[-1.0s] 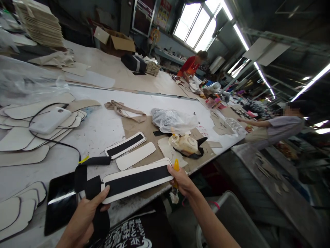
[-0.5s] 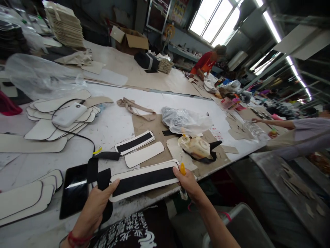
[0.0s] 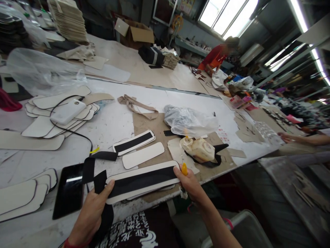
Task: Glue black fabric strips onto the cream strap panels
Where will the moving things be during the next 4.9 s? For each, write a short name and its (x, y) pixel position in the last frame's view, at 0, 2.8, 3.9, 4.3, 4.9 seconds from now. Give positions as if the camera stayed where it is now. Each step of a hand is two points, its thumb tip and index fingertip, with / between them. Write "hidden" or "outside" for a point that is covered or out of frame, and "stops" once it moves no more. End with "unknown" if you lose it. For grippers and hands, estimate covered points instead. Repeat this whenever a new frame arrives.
yellow-handled glue brush: (184, 179) (195, 144) (163, 147) (165, 146) (161, 147)
bunch of black fabric strips: (100, 181) (110, 153) (105, 156) stops
left hand: (115, 178)/(114, 173) (129, 158)/(124, 167) (124, 161)/(123, 169) stops
right hand: (174, 168)/(176, 175) (190, 140)/(190, 143) (161, 145)/(159, 146) (164, 146)/(161, 144) (157, 147)/(154, 146)

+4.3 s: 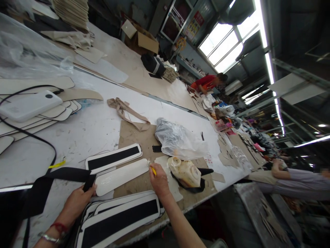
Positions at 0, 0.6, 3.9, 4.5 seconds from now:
yellow-handled glue brush: (153, 169) (147, 171) (122, 178) (107, 178)
short black fabric strip: hidden hidden (119, 186) (106, 184)
right hand: (152, 168)/(148, 166) (143, 170)/(140, 168) (120, 182)/(123, 180) (106, 181)/(109, 179)

